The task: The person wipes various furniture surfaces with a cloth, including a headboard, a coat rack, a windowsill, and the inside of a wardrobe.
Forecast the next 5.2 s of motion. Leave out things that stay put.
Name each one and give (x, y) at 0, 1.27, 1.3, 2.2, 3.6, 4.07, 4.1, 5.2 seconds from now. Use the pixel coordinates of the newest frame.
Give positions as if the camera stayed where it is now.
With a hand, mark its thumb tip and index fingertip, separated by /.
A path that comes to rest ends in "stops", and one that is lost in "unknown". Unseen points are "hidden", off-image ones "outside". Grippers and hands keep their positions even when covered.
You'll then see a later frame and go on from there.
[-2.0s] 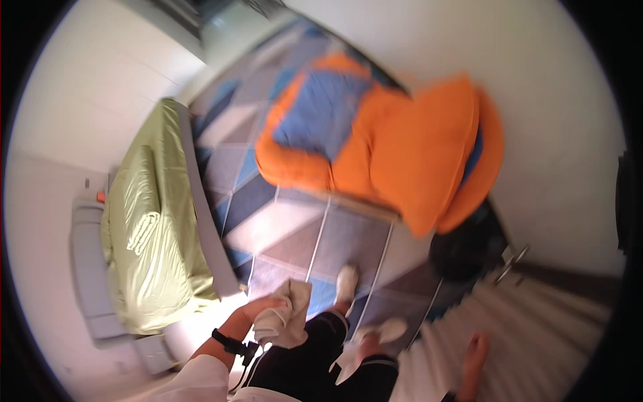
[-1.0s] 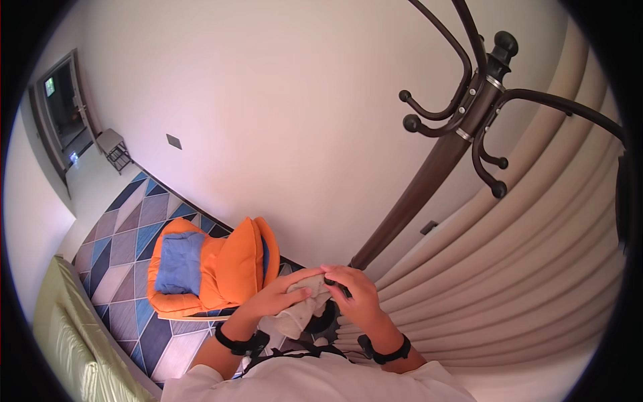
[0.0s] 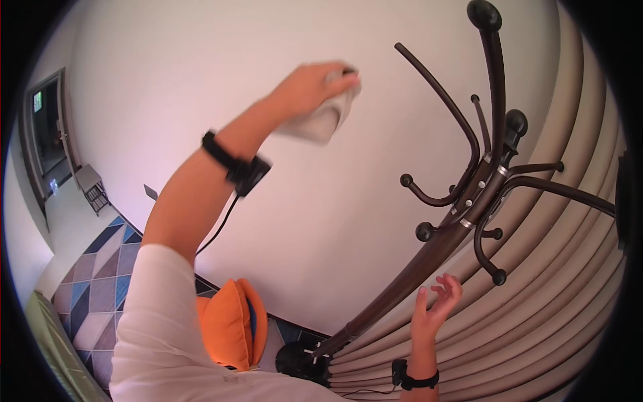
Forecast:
beige cleaning cloth: (321, 114) (350, 68) (350, 68) (361, 80) (461, 169) (413, 139) (404, 128) (479, 111)
left hand: (358, 85)/(352, 80) (394, 59)/(384, 49) (394, 59)/(385, 49) (404, 61)/(394, 45) (489, 142)/(482, 135) (424, 104)/(425, 107) (413, 91)/(417, 98) (477, 84)/(482, 96)
right hand: (424, 290)/(448, 277) (401, 294)/(434, 263) (401, 294)/(434, 263) (393, 269)/(424, 250) (394, 274)/(427, 257) (390, 276)/(421, 259) (390, 276)/(421, 259) (391, 279)/(424, 266)

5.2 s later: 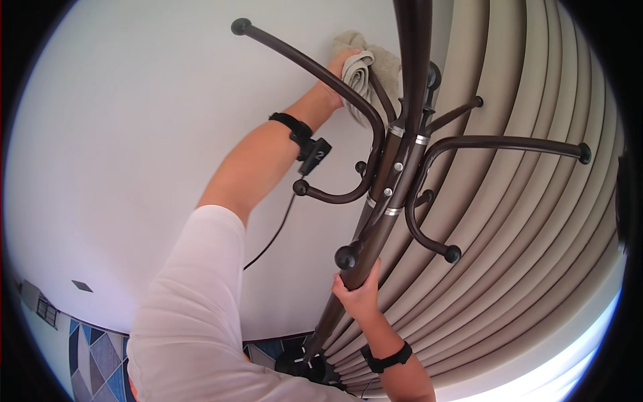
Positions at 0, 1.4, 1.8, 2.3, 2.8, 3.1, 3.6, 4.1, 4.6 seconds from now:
beige cleaning cloth: (364, 74) (361, 106) (365, 146) (289, 204) (326, 208) (342, 216) (299, 240) (350, 228) (346, 231)
left hand: (356, 47)/(364, 58) (366, 70)/(376, 77) (387, 122)/(392, 124) (277, 173)/(287, 168) (309, 173)/(321, 169) (319, 164)/(329, 165) (304, 215)/(287, 199) (371, 224)/(349, 196) (363, 210)/(349, 198)
right hand: (333, 278)/(359, 250) (334, 277)/(359, 252) (345, 266)/(368, 243) (338, 265)/(360, 237) (332, 266)/(356, 235) (330, 265)/(354, 234) (329, 265)/(352, 234) (328, 267)/(347, 235) (323, 267)/(342, 234)

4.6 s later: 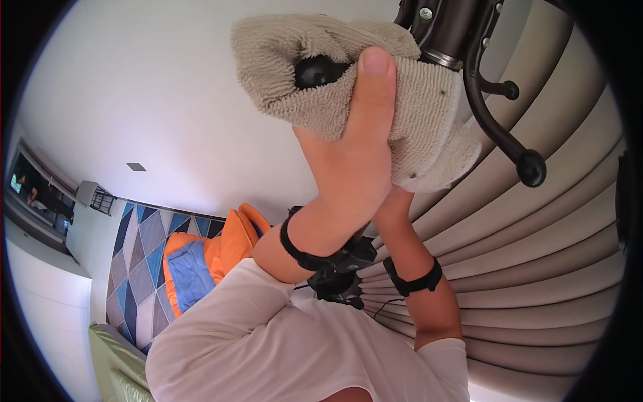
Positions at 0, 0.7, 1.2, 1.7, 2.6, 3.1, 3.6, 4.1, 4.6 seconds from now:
beige cleaning cloth: (357, 95) (295, 173) (373, 252) (500, 189) (455, 142) (463, 136) (431, 170) (477, 114) (445, 118)
left hand: (389, 62)/(372, 45) (305, 161)/(295, 132) (380, 260)/(390, 224) (414, 192)/(391, 136) (403, 173)/(379, 134) (402, 170)/(375, 135) (399, 184)/(376, 140) (388, 174)/(370, 152) (380, 176)/(375, 164)
right hand: (353, 160)/(389, 124) (363, 163)/(407, 132) (381, 258)/(387, 227) (543, 211)/(527, 180) (446, 146)/(496, 77) (436, 130)/(472, 106) (428, 159)/(450, 135) (515, 98)/(505, 69) (474, 86)/(461, 73)

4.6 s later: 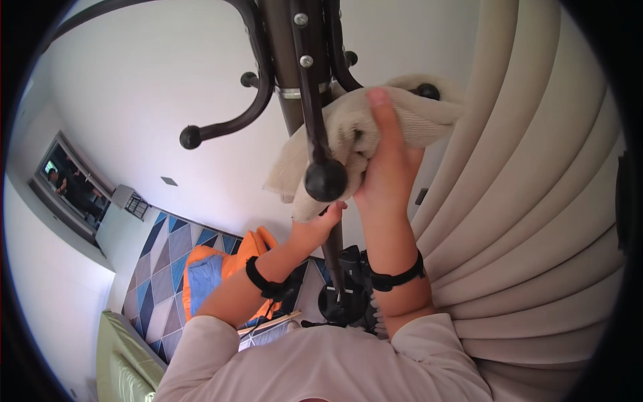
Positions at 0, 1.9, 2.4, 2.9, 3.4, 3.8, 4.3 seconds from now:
beige cleaning cloth: (357, 136) (357, 89) (361, 138) (390, 267) (348, 387) outside outside
left hand: (340, 202)/(336, 191) (339, 209)/(330, 195) (331, 194)/(317, 174) (338, 196)/(328, 182) (345, 180)/(334, 164) (342, 170)/(330, 147) outside
right hand: (379, 93)/(380, 84) (336, 54)/(329, 49) (356, 134)/(341, 103) (384, 266)/(391, 244) (328, 394)/(353, 379) outside unknown

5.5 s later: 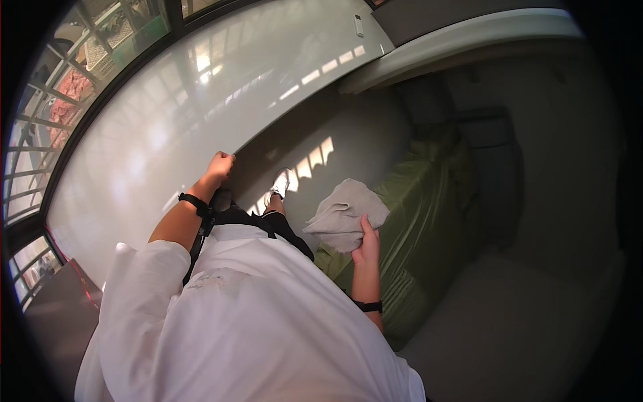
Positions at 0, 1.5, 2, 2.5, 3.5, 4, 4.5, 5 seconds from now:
beige cleaning cloth: (346, 214) (339, 47) (343, 56) (335, 57) (315, 46) (329, 42) (235, 56) (237, 52)
left hand: (232, 159)/(228, 161) (313, 62)/(305, 54) (252, 139)/(242, 145) (209, 135)/(195, 136) (205, 138)/(190, 141) (208, 138)/(195, 138) (218, 137)/(204, 136) (210, 141)/(197, 140)
right hand: (364, 216)/(364, 208) (341, 63)/(335, 59) (341, 78)/(334, 68) (326, 56)/(331, 46) (315, 56)/(309, 45) (328, 43)/(326, 33) (235, 76)/(225, 62) (227, 80)/(218, 69)

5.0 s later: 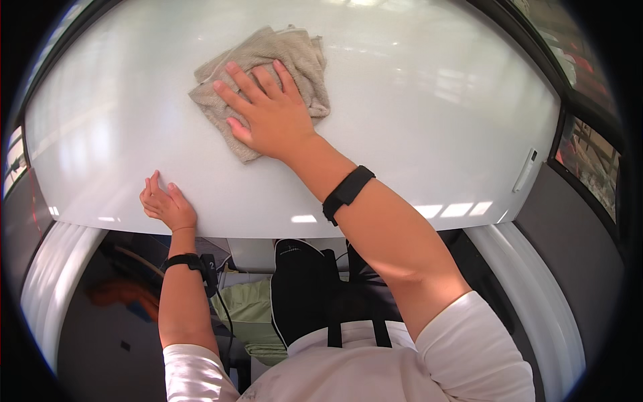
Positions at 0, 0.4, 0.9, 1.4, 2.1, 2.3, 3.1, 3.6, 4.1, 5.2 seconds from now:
beige cleaning cloth: (263, 90) (507, 112) (478, 73) outside (483, 39) (541, 92) (559, 112) (559, 112) (559, 112) (513, 86)
white remote control: (525, 170) (525, 170) (525, 170) (525, 170) (525, 170) (525, 170) (525, 170) (524, 158) (435, 42) (383, 25)
left hand: (172, 184)/(156, 171) (163, 168)/(151, 176) (181, 165)/(164, 172) (195, 166)/(174, 171) (146, 182)/(140, 184) (277, 125)/(261, 104) (421, 133)/(434, 110) (433, 135)/(446, 113) (433, 143)/(438, 119) (423, 133)/(436, 110)
right hand: (239, 113)/(228, 80) (489, 112)/(497, 91) (476, 67)/(489, 54) (209, 18)/outside (457, 39)/(458, 14) (522, 84)/(528, 68) (534, 147)/(542, 142) (516, 149)/(532, 143) (405, 45)/(389, 18) (492, 86)/(508, 69)

